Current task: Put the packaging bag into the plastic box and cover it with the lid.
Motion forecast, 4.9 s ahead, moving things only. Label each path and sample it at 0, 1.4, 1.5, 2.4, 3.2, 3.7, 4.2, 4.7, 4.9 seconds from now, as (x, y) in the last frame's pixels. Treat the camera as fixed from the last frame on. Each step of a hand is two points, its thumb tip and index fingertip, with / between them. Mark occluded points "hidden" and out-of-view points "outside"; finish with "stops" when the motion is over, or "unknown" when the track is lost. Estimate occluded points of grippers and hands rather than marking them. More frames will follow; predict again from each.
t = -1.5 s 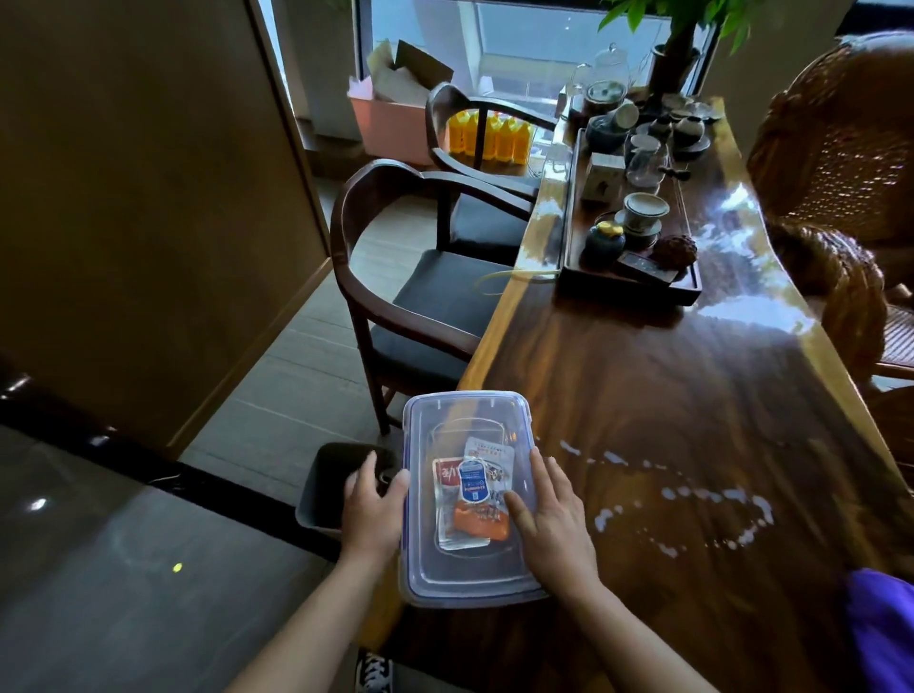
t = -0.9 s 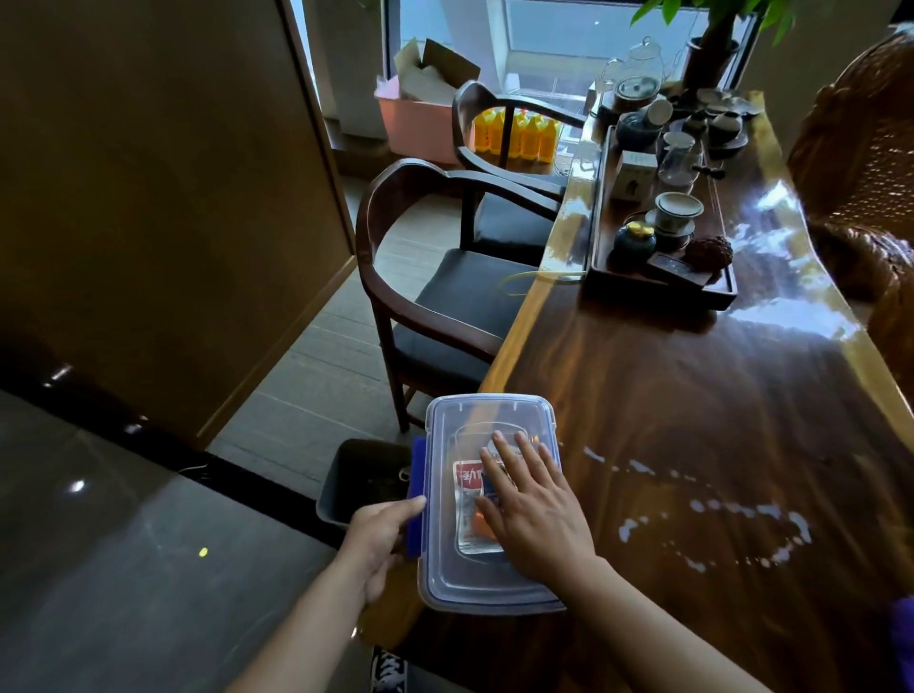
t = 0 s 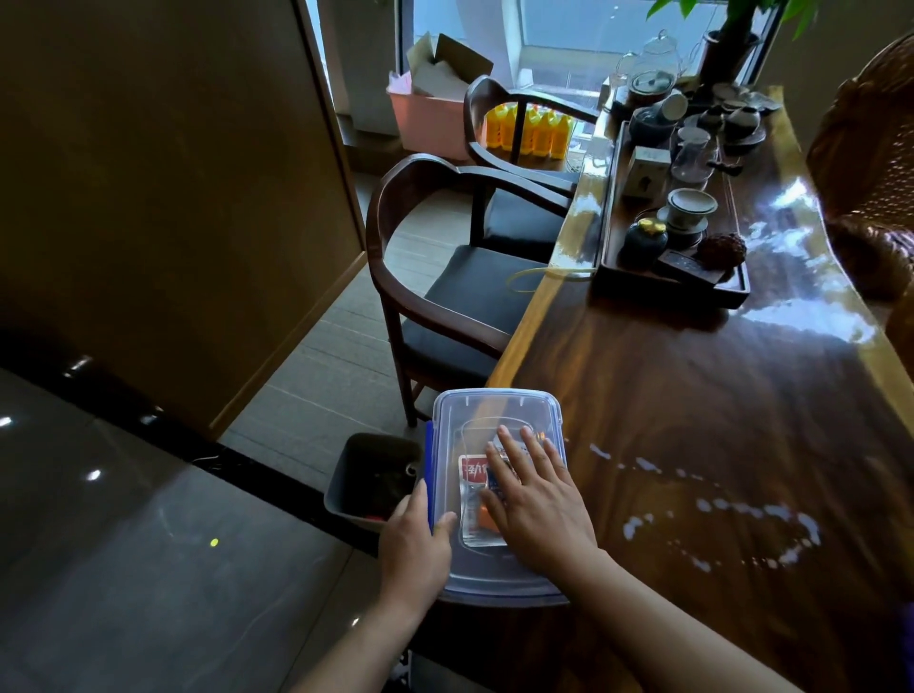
left hand: (451, 509)/(427, 474) (450, 451)/(447, 444) (434, 450)/(433, 439) (451, 472)/(430, 428) (558, 486)/(541, 427) (557, 491)/(541, 431) (555, 490)/(540, 431) stops
right hand: (484, 486)/(491, 440) (450, 447)/(440, 407) (446, 448)/(442, 407) (442, 442)/(440, 400) (558, 483)/(548, 496) (572, 505)/(569, 492) (559, 499)/(557, 472) (545, 511)/(551, 476) (543, 513)/(549, 437)

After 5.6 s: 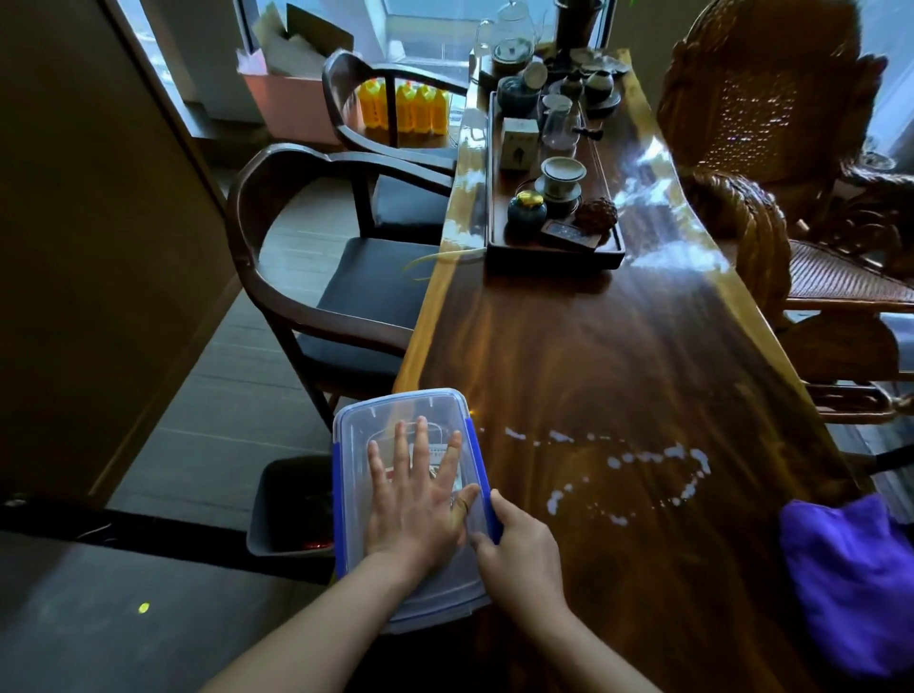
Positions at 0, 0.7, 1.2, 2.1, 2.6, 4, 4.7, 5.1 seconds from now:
clear plastic box with blue-latched lid: (413, 507) (421, 506) (427, 504) (527, 378) (554, 345) (562, 309) (563, 298) (566, 292)
left hand: (472, 482)/(449, 429) (407, 440)/(390, 397) (394, 422)/(373, 387) (480, 347)/(438, 327) (529, 333)/(491, 295) (560, 334)/(553, 288) (563, 321)/(553, 278) (570, 318)/(562, 276)
right hand: (475, 522)/(489, 486) (467, 548)/(515, 484) (501, 516)/(511, 477) (606, 333)/(610, 322) (623, 303)/(624, 293) (587, 338)/(586, 296) (589, 323)/(587, 284) (605, 314)/(617, 278)

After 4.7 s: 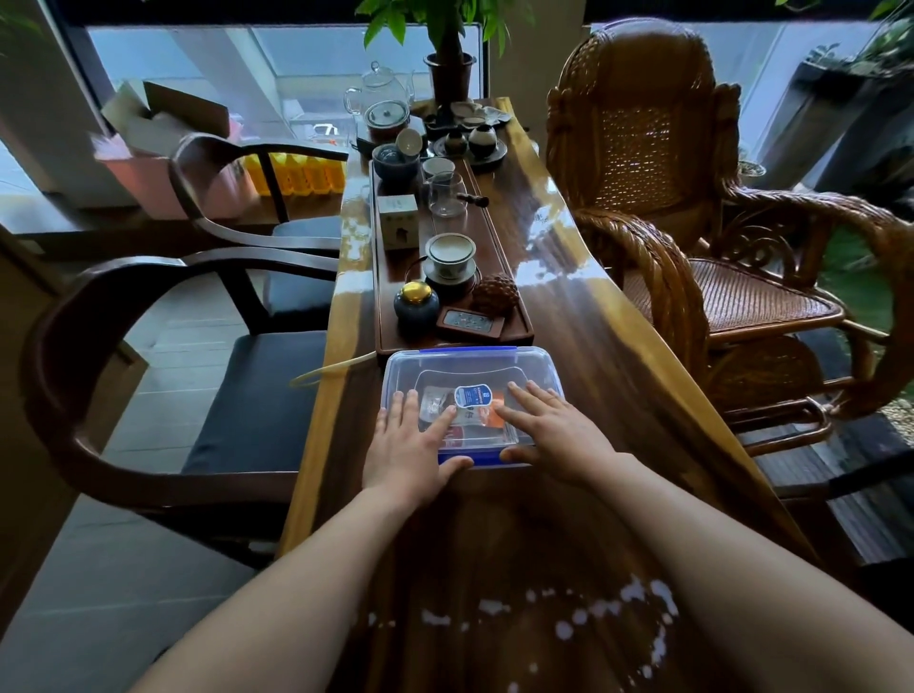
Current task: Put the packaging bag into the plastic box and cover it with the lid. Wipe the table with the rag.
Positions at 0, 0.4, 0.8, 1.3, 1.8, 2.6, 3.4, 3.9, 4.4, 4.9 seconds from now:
purple rag: (866, 667) (866, 667) (866, 667) (866, 667) outside outside (639, 674) (581, 672) (633, 665) (714, 639)
left hand: (469, 455)/(451, 397) (473, 463)/(456, 404) (444, 670)/(421, 589) outside/(379, 680) outside/(376, 682) outside/(379, 680) outside/(377, 672) outside/(379, 676) outside/(388, 688) outside/(496, 680)
right hand: (502, 451)/(493, 397) (515, 448)/(522, 392) (600, 596)/(609, 543) (753, 689)/(783, 628) outside/(835, 668) outside outside outside/(529, 685) outside/(587, 682) (658, 684)/(677, 635)

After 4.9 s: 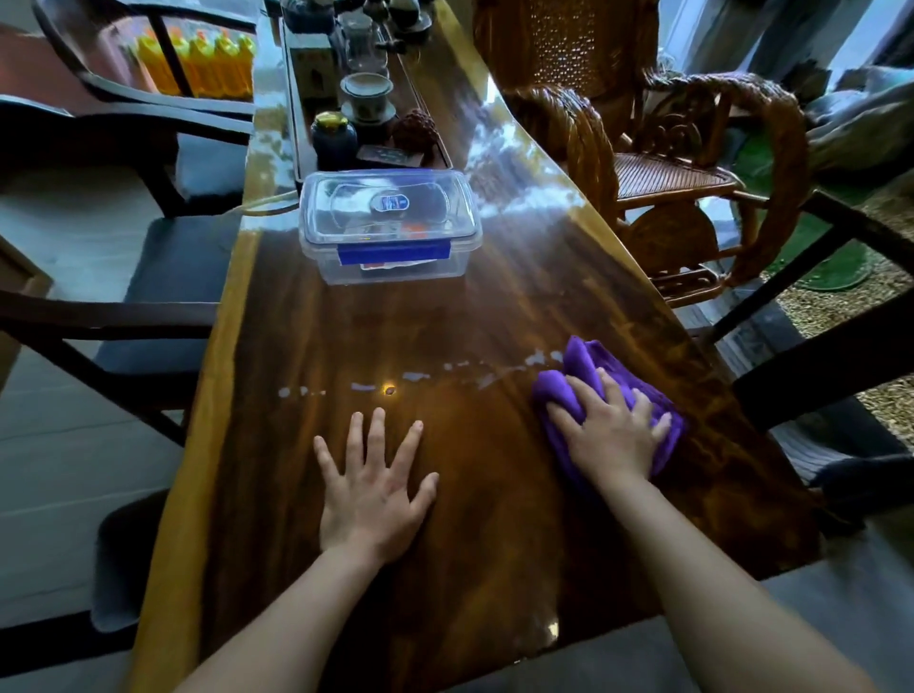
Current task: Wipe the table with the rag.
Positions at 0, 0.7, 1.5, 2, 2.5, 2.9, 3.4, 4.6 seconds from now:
purple rag: (606, 409) (569, 411) (562, 400) (521, 418) (485, 446) (458, 374) (459, 377) (350, 394)
left hand: (436, 471)/(416, 417) (433, 475)/(411, 429) (433, 480)/(411, 433) (430, 480)/(411, 434) (346, 504)/(343, 454) (346, 508)/(337, 457) (348, 510)/(338, 458) (254, 514)/(254, 474)
right hand: (549, 406)/(568, 379) (514, 434)/(520, 404) (520, 440)/(520, 398) (488, 470)/(479, 418) (438, 510)/(434, 457) (404, 382)/(413, 358) (407, 371)/(422, 345) (296, 403)/(314, 368)

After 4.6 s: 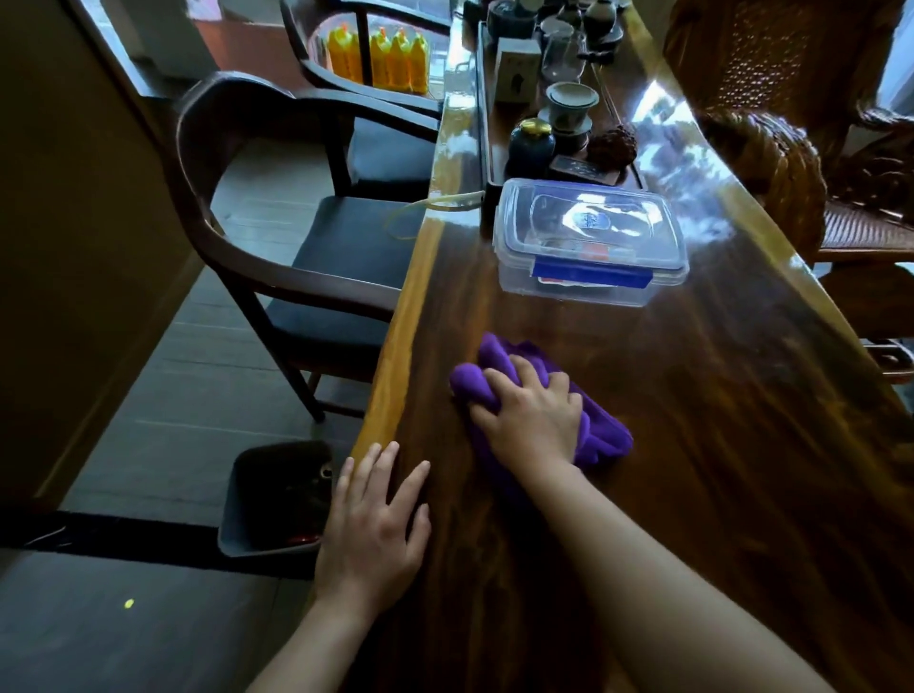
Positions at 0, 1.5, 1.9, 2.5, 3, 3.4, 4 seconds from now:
purple rag: (537, 413) (599, 401) (838, 430) (630, 573) (812, 604) (780, 612) (857, 587)
left hand: (421, 507)/(420, 466) (535, 473)/(524, 423) (574, 467)/(562, 415) (554, 465)/(558, 429) (570, 533)/(570, 481) (752, 665)/(804, 552) (848, 641)/(872, 526)
right hand: (472, 406)/(490, 374) (557, 401)/(566, 365) (788, 417)/(805, 390) (552, 608)/(570, 552) (729, 564)/(764, 539) (741, 654)/(800, 557) (851, 630)/(867, 563)

